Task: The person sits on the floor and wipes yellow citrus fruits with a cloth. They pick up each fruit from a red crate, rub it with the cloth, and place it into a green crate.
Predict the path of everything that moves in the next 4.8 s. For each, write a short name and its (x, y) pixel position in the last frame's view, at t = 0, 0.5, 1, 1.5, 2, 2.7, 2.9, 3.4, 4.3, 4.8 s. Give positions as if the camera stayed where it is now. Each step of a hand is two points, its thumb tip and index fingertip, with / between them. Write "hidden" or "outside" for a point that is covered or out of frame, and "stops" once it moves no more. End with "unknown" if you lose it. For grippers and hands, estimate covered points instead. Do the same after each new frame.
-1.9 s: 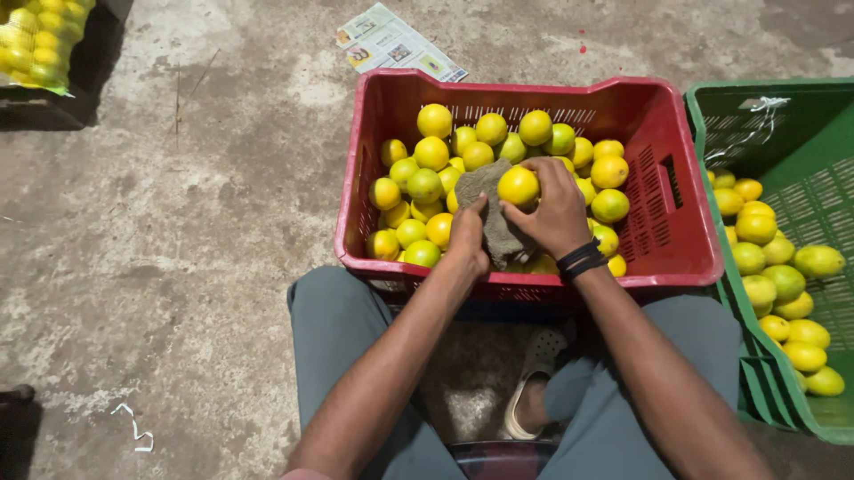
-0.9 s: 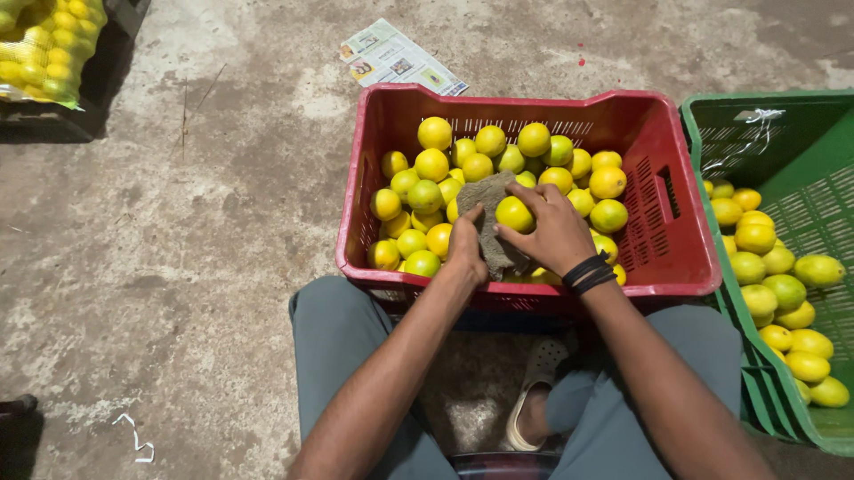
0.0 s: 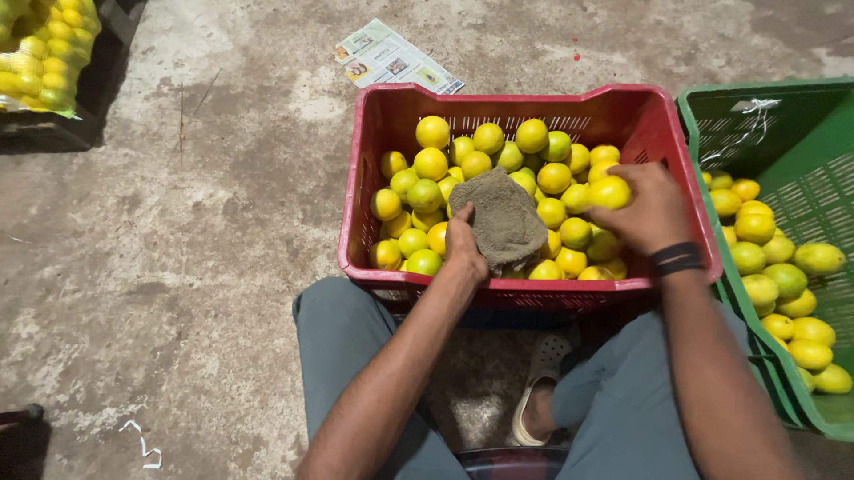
grey-brown cloth: (499, 217) (499, 218) (498, 218) (497, 214) (501, 218) (491, 217) (493, 234) (491, 208) (497, 233) (497, 209)
yellow citrus fruit: (610, 193) (814, 173) (793, 223) stops
yellow-green citrus fruit: (575, 232) (575, 232) (575, 232) (571, 229) (551, 189) (500, 221) (494, 209) (493, 222) (498, 202) (497, 234)
right hand: (591, 210)/(612, 173) (779, 167)/(848, 142) (586, 225)/(606, 196) (562, 247)/(549, 210) (537, 204)/(552, 166) (497, 229)/(509, 202) (496, 234)/(500, 190) (503, 238)/(501, 206) (499, 210)/(504, 184) (500, 248)/(502, 217)

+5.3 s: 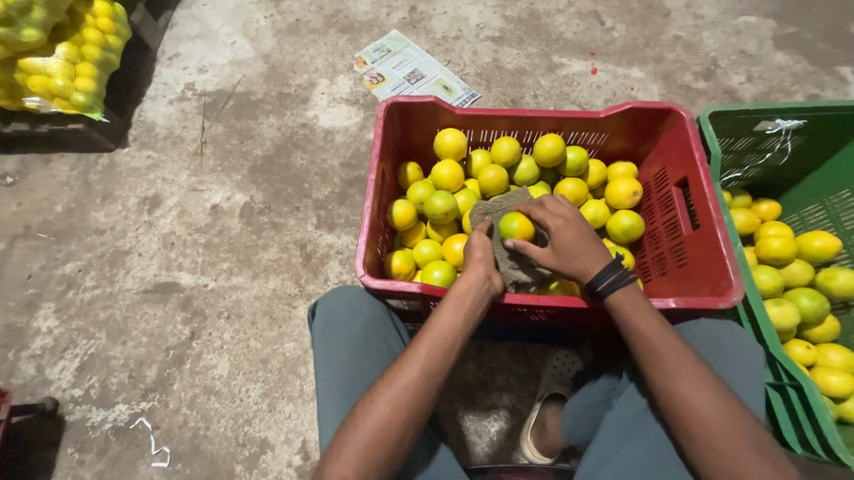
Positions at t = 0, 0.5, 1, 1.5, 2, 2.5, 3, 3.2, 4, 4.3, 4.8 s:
grey-brown cloth: (504, 241) (510, 245) (510, 225) (510, 249) (509, 250) (503, 221) (504, 224) (506, 227) (500, 221) (499, 218) (502, 240)
yellow-green citrus fruit: (516, 229) (516, 226) (510, 251) (509, 227) (509, 225) (508, 241) (509, 251) (519, 265) (505, 237) (505, 237) (516, 218)
right hand: (509, 247)/(514, 212) (523, 247)/(526, 208) (521, 261)/(511, 231) (507, 249)/(508, 212) (514, 247)/(514, 208) (514, 252)/(515, 222) (513, 273)/(509, 235) (526, 286)/(513, 242) (508, 259)/(497, 219) (503, 255)/(503, 213) (510, 242)/(513, 202)

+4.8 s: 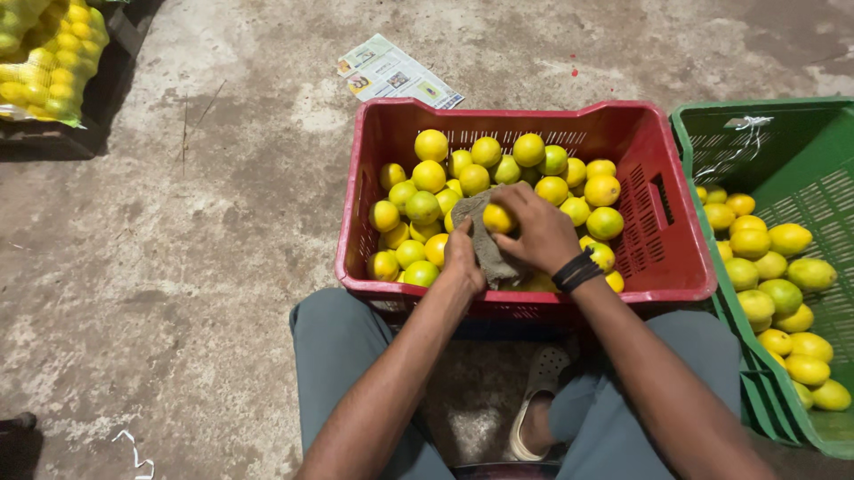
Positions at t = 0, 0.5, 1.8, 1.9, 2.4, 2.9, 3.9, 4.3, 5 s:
yellow-green citrus fruit: (499, 217) (498, 213) (500, 229) (504, 214) (498, 227) (495, 225) (494, 226) (515, 221) (690, 174)
right hand: (494, 242)/(495, 202) (491, 238)/(485, 196) (497, 251)/(500, 205) (498, 242)/(506, 198) (494, 243)/(500, 207) (499, 245)/(495, 203) (489, 244)/(490, 203) (503, 239)/(528, 203) (669, 175)/(701, 155)

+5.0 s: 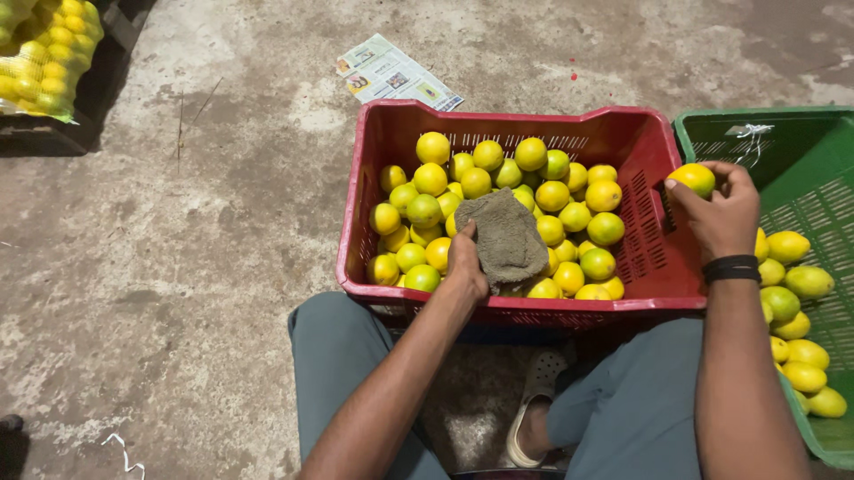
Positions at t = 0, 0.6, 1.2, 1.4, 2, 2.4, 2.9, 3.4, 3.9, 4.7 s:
yellow-green citrus fruit: (691, 181) (729, 226) (772, 278) stops
large yellow-green citrus fruit: (524, 196) (524, 196) (524, 196) (528, 200) (587, 189) (506, 229) (499, 217) (498, 220) (494, 206) (498, 221)
right hand: (670, 181)/(701, 162) outside/(811, 159) (554, 225)/(552, 184) (527, 222)/(501, 187) (575, 222)/(587, 169) (514, 242)/(518, 200) (501, 246)/(497, 198) (509, 227)/(511, 200) (493, 229)/(501, 185) (499, 249)/(493, 200)

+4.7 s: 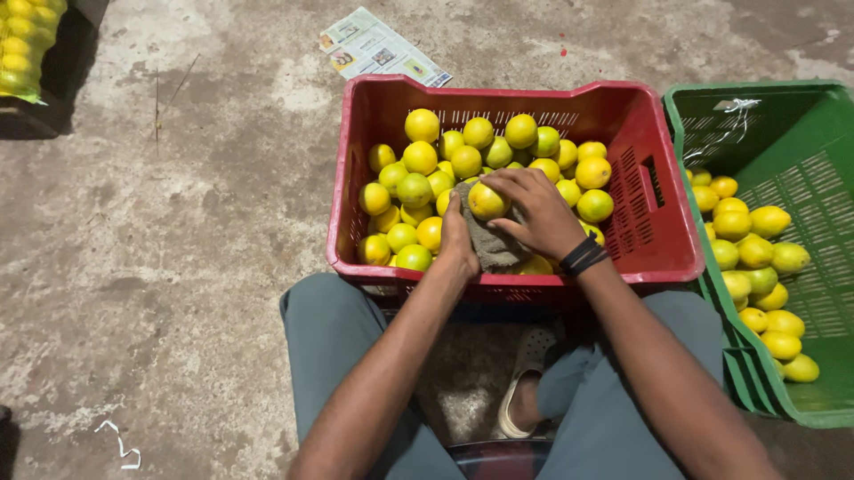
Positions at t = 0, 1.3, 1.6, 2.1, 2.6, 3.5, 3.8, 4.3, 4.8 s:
large yellow-green citrus fruit: (488, 200) (492, 220) (484, 181) (487, 197) (487, 220) (501, 194) (501, 211) (504, 210) (493, 212)
right hand: (490, 228)/(483, 179) (493, 232)/(494, 189) (484, 215)/(484, 166) (492, 220)/(488, 183) (484, 247)/(493, 193) (493, 221)/(500, 171) (499, 231)/(497, 184) (505, 231)/(507, 182) (484, 237)/(487, 186)

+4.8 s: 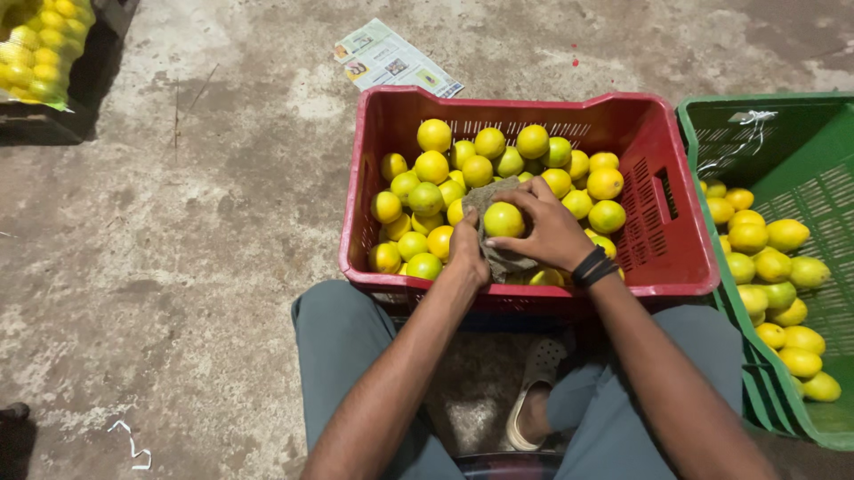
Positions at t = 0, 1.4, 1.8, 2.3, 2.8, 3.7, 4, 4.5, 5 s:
large yellow-green citrus fruit: (503, 221) (517, 202) (504, 221) (508, 211) (501, 210) (514, 196) (505, 214) (502, 215) (515, 196)
right hand: (494, 246)/(498, 196) (502, 227)/(514, 182) (498, 244)/(496, 197) (504, 232)/(502, 192) (506, 226)/(507, 194) (503, 219)/(516, 178) (502, 223)/(509, 191) (492, 237)/(507, 190) (504, 225)/(517, 178)

